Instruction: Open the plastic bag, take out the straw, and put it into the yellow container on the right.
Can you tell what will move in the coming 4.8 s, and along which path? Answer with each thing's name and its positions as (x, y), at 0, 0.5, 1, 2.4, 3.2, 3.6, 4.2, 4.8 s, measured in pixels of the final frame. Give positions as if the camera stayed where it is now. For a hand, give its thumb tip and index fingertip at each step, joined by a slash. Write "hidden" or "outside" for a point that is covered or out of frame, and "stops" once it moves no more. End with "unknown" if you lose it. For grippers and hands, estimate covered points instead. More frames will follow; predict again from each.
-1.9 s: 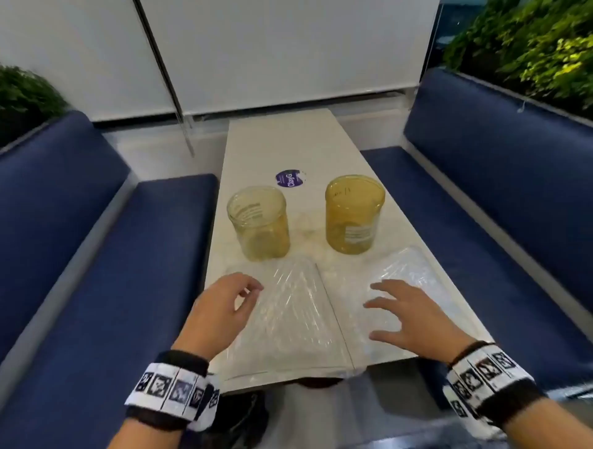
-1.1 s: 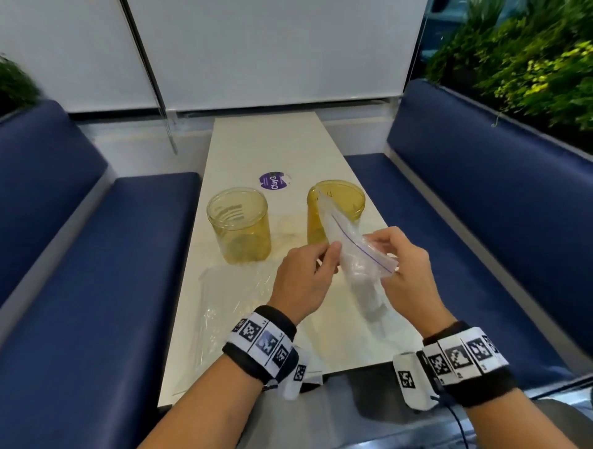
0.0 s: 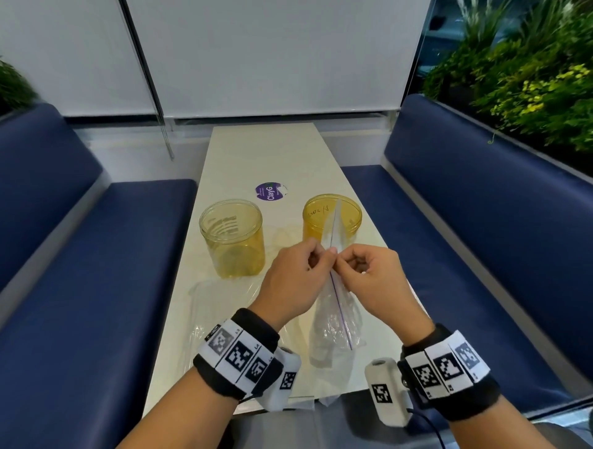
clear zip plastic bag: (334, 296) (326, 294) (328, 291) (326, 292) (328, 296) (330, 302) (321, 296) (291, 283)
bunch of wrapped straws: hidden hidden hidden hidden hidden (300, 241) (306, 223) (349, 168)
left hand: (335, 246)/(327, 266) (319, 247)/(314, 260) (308, 245)/(302, 255) (283, 269)/(295, 235) (307, 267)/(296, 237) (320, 252)/(305, 249) (313, 251)/(298, 251) (261, 258)/(264, 243)
right hand: (333, 255)/(332, 266) (341, 241)/(344, 263) (344, 238)/(353, 257) (376, 237)/(375, 231) (320, 241)/(314, 240) (286, 213)/(287, 214) (277, 204)/(293, 213) (339, 143)/(349, 158)

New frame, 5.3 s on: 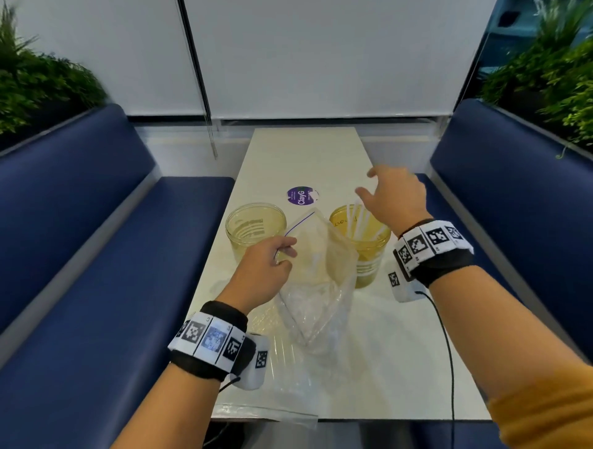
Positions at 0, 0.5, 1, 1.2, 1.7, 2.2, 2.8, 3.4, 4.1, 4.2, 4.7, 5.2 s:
clear zip plastic bag: (315, 292) (320, 310) (314, 311) (316, 314) (318, 315) (301, 300) (300, 296) (310, 306) (304, 313) (305, 312) (309, 315) (303, 298)
bunch of wrapped straws: hidden hidden (301, 260) (301, 250) (290, 230) (364, 112) (355, 223) stops
bunch of wrapped straws: hidden hidden hidden hidden hidden hidden hidden hidden (287, 259) (289, 253) (274, 229) (339, 124)
left hand: (282, 261)/(295, 239) (286, 262)/(303, 237) (290, 263)/(296, 240) (321, 287)/(299, 249) (306, 261)/(307, 245) (298, 271)/(287, 252) (280, 260)/(288, 248) (285, 262)/(298, 247) (272, 264)/(281, 247) (291, 276)/(285, 247) (295, 257)/(298, 241) (296, 263)/(287, 255)
right hand: (358, 187)/(371, 174) (329, 293)/(296, 280) (302, 263)/(304, 264) (293, 236)/(295, 235) (268, 236)/(291, 235) (361, 79)/(358, 114) (342, 213)/(364, 213) (309, 269)/(304, 275) (286, 269)/(288, 258) (283, 250)/(287, 243) (249, 239)/(271, 230) (330, 95)/(332, 120)

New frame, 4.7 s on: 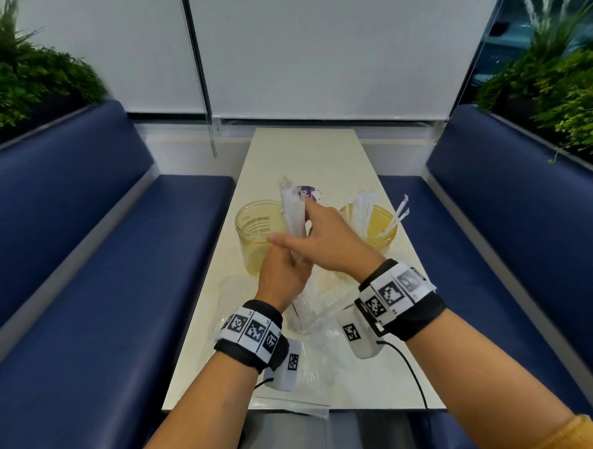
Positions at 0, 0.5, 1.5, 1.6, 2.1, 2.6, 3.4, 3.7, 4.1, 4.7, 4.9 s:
clear zip plastic bag: (322, 307) (315, 291) (314, 279) (315, 279) (316, 306) (313, 310) (319, 312) (318, 314) (320, 305) (318, 297) (317, 298)
bunch of wrapped straws: (295, 222) (363, 122) (362, 216) hidden hidden hidden hidden hidden hidden hidden hidden
bunch of wrapped straws: hidden hidden hidden hidden hidden hidden (289, 234) (288, 233) (321, 169) (379, 180) (372, 203)
left hand: (309, 251)/(311, 236) (308, 257)/(300, 250) (294, 251)/(306, 237) (292, 252)/(308, 235) (292, 253)/(299, 239) (275, 264)/(295, 254) (317, 253)/(320, 235) (311, 255)/(317, 252) (316, 269)/(303, 264) (305, 256)/(298, 250) (308, 254)/(303, 249)
right hand: (269, 231)/(289, 223) (352, 94)/(352, 118) (351, 201)/(380, 179) (338, 181)/(352, 170) (320, 299)/(290, 290) (310, 305)/(294, 286) (274, 239)/(279, 227) (274, 242)/(289, 246) (311, 128)/(317, 156) (372, 153)/(379, 163) (363, 189)/(372, 203)

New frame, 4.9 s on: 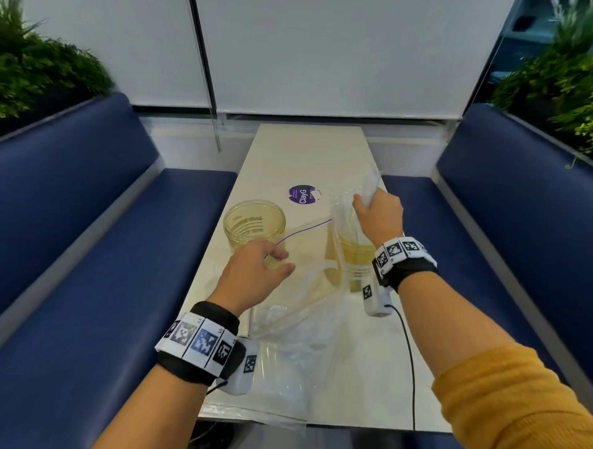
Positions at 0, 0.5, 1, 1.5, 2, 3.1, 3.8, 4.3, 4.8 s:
clear zip plastic bag: (298, 307) (302, 304) (301, 302) (296, 317) (299, 316) (295, 322) (294, 304) stops
bunch of wrapped straws: hidden hidden hidden hidden (288, 265) (279, 200) (375, 177) (370, 202) hidden
left hand: (292, 260)/(287, 255) (294, 262)/(290, 256) (274, 270)/(287, 245) (268, 275)/(286, 252) (288, 290)/(278, 255) (304, 264)/(291, 263) (286, 266)/(282, 258) stops
right hand: (356, 193)/(365, 208) (344, 189)/(374, 168) (313, 183)/(322, 191) (291, 331)/(271, 311) (288, 273)/(282, 266) (256, 179)/(270, 198) (367, 157)/(380, 165) (356, 189)/(368, 202) (355, 178)/(374, 144)

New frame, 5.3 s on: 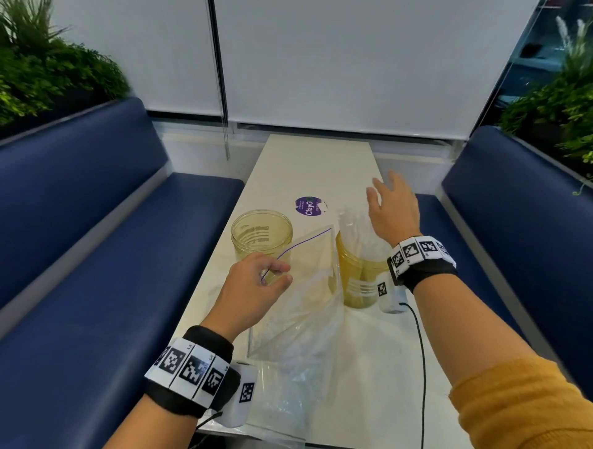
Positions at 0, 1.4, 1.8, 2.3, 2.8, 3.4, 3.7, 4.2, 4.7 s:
clear zip plastic bag: (298, 315) (298, 327) (296, 330) (293, 334) (303, 320) (305, 313) (306, 311) stops
bunch of wrapped straws: hidden (278, 280) (267, 248) (270, 236) (396, 128) (378, 199) (380, 201) hidden hidden
left hand: (289, 274)/(291, 266) (259, 283)/(274, 271) (310, 292)/(294, 260) (293, 272)/(290, 277) (295, 285)/(282, 272) (294, 271)/(287, 265) stops
right hand: (374, 189)/(373, 187) (280, 291)/(277, 281) (260, 245)/(263, 247) (256, 246)/(271, 262) (389, 97)/(380, 132) (370, 195)/(380, 214) (362, 207)/(382, 214) (374, 150)/(398, 121) (367, 190)/(368, 203)

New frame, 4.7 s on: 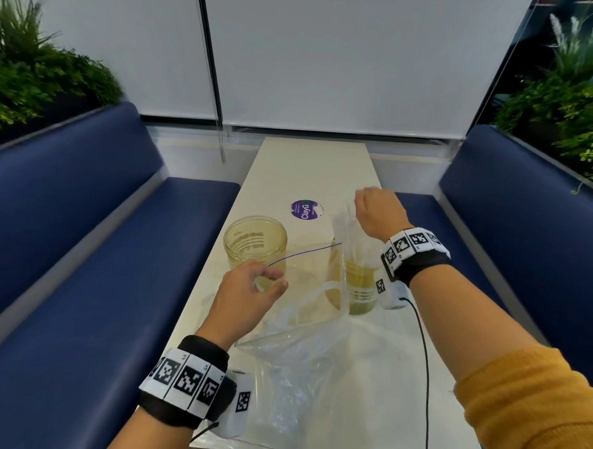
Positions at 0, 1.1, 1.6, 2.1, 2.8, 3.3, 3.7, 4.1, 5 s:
clear zip plastic bag: (298, 319) (304, 331) (304, 328) (298, 341) (294, 343) (302, 333) (302, 326) (306, 321) (308, 321)
bunch of wrapped straws: hidden hidden hidden (288, 283) (274, 240) (356, 138) (384, 190) (379, 211) hidden
left hand: (286, 279)/(283, 275) (258, 289)/(287, 266) (258, 285)/(281, 279) (265, 300)/(278, 281) (285, 290)/(285, 298) (296, 297)/(282, 289) (289, 285)/(280, 280) (293, 282)/(285, 280) (295, 280)/(289, 280)
right hand: (362, 195)/(363, 208) (303, 229)/(307, 240) (285, 367)/(279, 340) (279, 294)/(287, 301) (247, 254)/(264, 269) (335, 122)/(337, 160) (373, 182)/(380, 201) (362, 211)/(376, 230) (359, 196)/(361, 193)

